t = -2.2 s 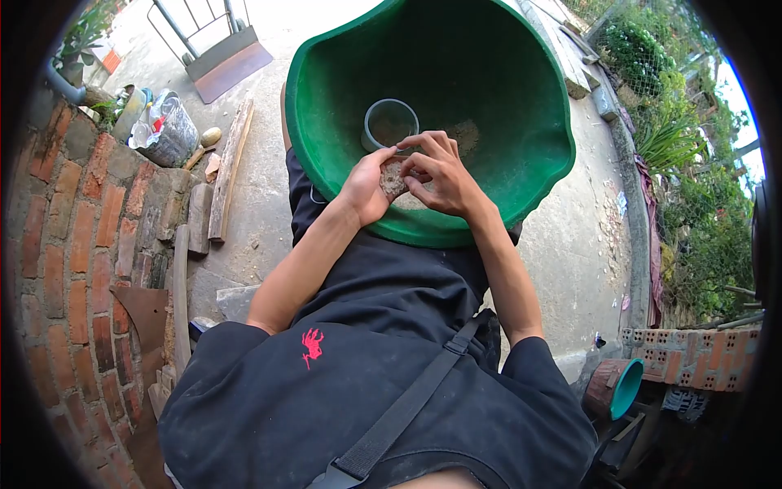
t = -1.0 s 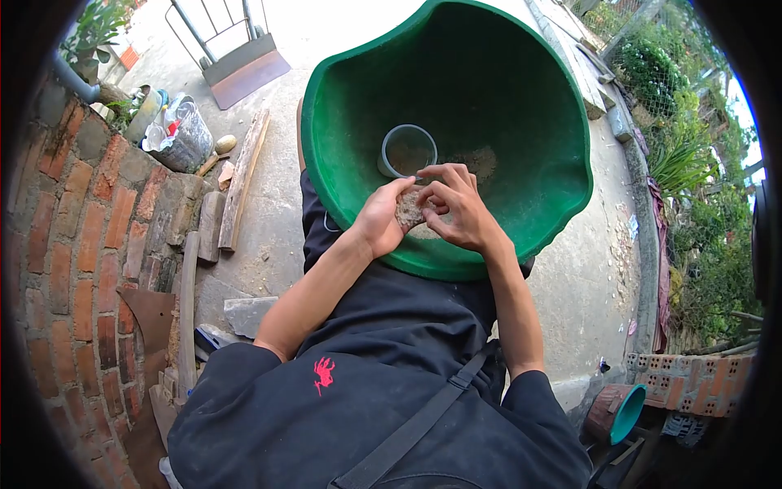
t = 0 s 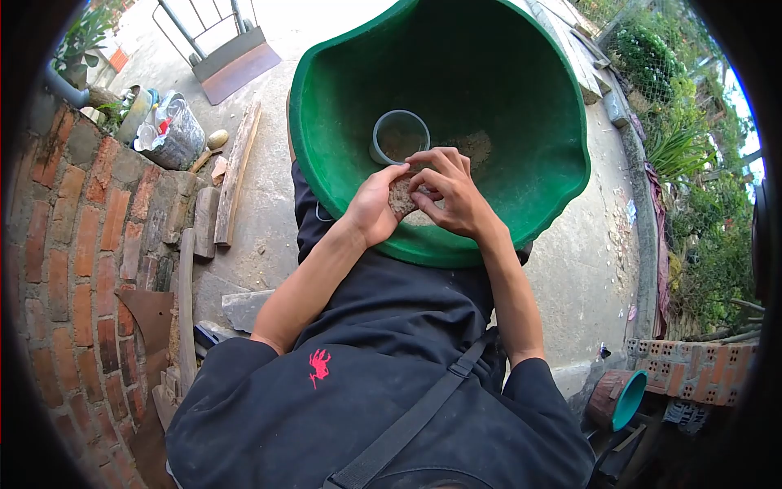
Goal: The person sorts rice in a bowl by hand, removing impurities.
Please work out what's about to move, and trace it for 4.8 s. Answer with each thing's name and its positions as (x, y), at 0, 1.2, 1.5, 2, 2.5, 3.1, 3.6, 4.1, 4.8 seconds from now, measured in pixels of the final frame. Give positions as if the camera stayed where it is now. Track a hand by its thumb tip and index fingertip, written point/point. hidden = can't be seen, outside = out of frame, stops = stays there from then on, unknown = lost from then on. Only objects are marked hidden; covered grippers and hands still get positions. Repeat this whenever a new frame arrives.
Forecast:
right hand: (421, 199)/(418, 192) (404, 199)/(398, 186) (405, 199)/(399, 187) (404, 197)/(401, 188) (411, 177)/(411, 171) (418, 172)/(418, 165) (401, 197)/(400, 187) (414, 173)/(413, 166) (405, 199)/(406, 187)

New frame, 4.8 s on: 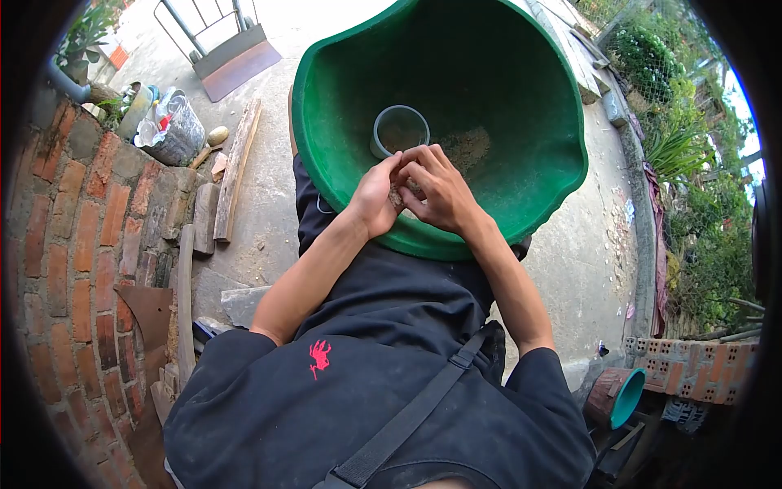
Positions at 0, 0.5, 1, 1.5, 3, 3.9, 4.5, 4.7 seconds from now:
left hand: (396, 154)/(415, 157) (397, 155)/(418, 159) (397, 154)/(417, 159) (400, 152)/(431, 167) (396, 153)/(432, 170) (393, 155)/(420, 159) stops
right hand: (405, 192)/(406, 180) (411, 180)/(414, 171) (408, 192)/(408, 179) (422, 165)/(423, 159) (431, 140)/(431, 129) (412, 201)/(410, 192) (409, 185)/(409, 176) (402, 206)/(404, 194)

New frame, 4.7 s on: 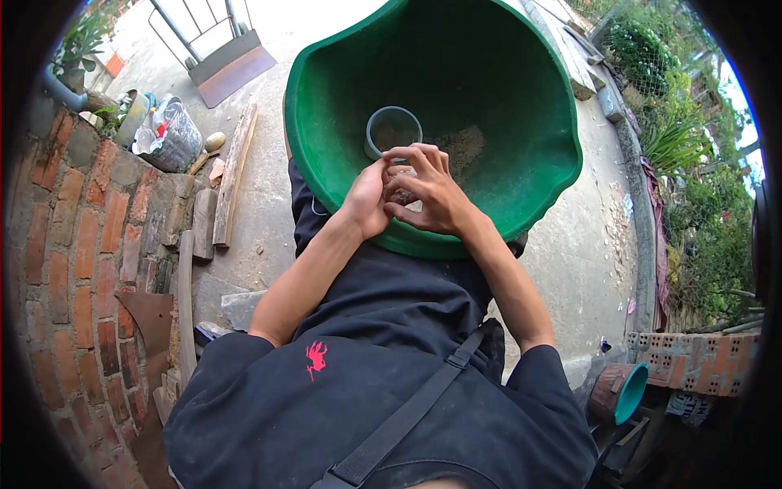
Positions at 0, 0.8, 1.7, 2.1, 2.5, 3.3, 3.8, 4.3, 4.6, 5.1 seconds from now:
right hand: (395, 206)/(397, 194) (411, 154)/(411, 147) (406, 193)/(402, 184) (411, 176)/(410, 169) (402, 193)/(407, 185) (402, 187)/(400, 175) (414, 140)/(415, 127) (406, 208)/(398, 189) (409, 203)/(406, 195) (405, 152)/(405, 142)

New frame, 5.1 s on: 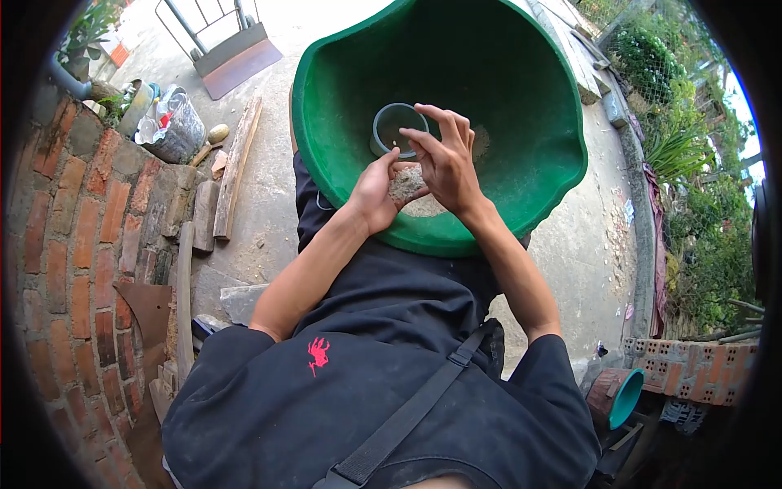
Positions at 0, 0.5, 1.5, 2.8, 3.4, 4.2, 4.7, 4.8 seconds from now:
right hand: (413, 149)/(413, 139) (411, 184)/(412, 174) (411, 190)/(411, 179) (419, 147)/(414, 133) (407, 192)/(409, 179) (420, 145)/(410, 135) (408, 184)/(408, 173) (408, 184)/(409, 173)

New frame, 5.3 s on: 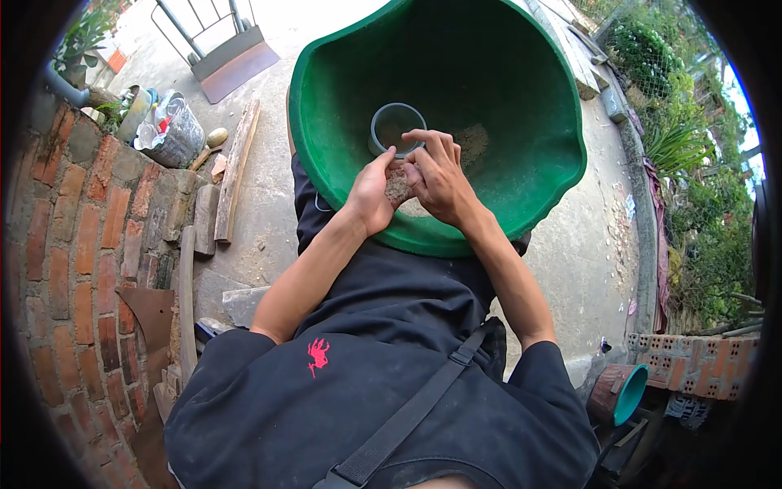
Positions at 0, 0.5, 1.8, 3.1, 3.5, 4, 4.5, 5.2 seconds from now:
right hand: (408, 171)/(409, 163) (414, 166)/(412, 154) (412, 175)/(411, 168) (412, 172)/(411, 162) (420, 149)/(417, 140) (401, 189)/(402, 178) (414, 180)/(407, 165) (420, 194)/(405, 183)

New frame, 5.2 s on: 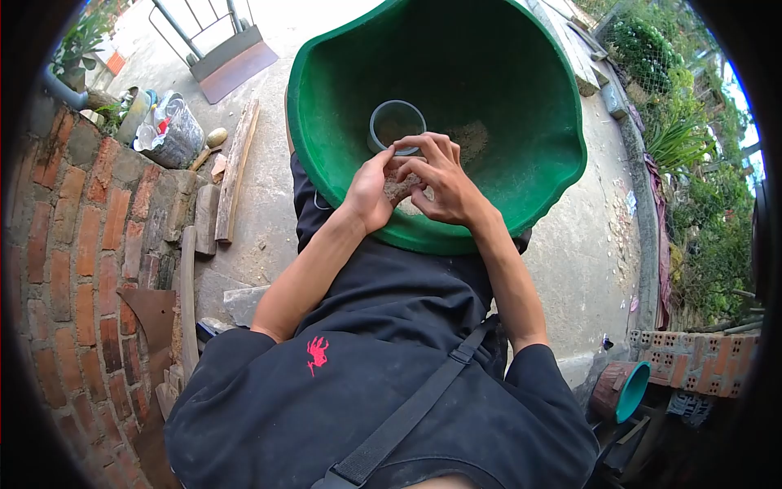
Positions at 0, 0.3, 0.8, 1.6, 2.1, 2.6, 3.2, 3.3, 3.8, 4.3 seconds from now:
right hand: (419, 191)/(404, 180) (418, 188)/(406, 178) (404, 185)/(405, 174) (410, 186)/(407, 172) (416, 191)/(410, 176) (411, 195)/(412, 184) (406, 189)/(409, 183) (405, 187)/(407, 182) (408, 167)/(410, 166) (426, 133)/(420, 119)

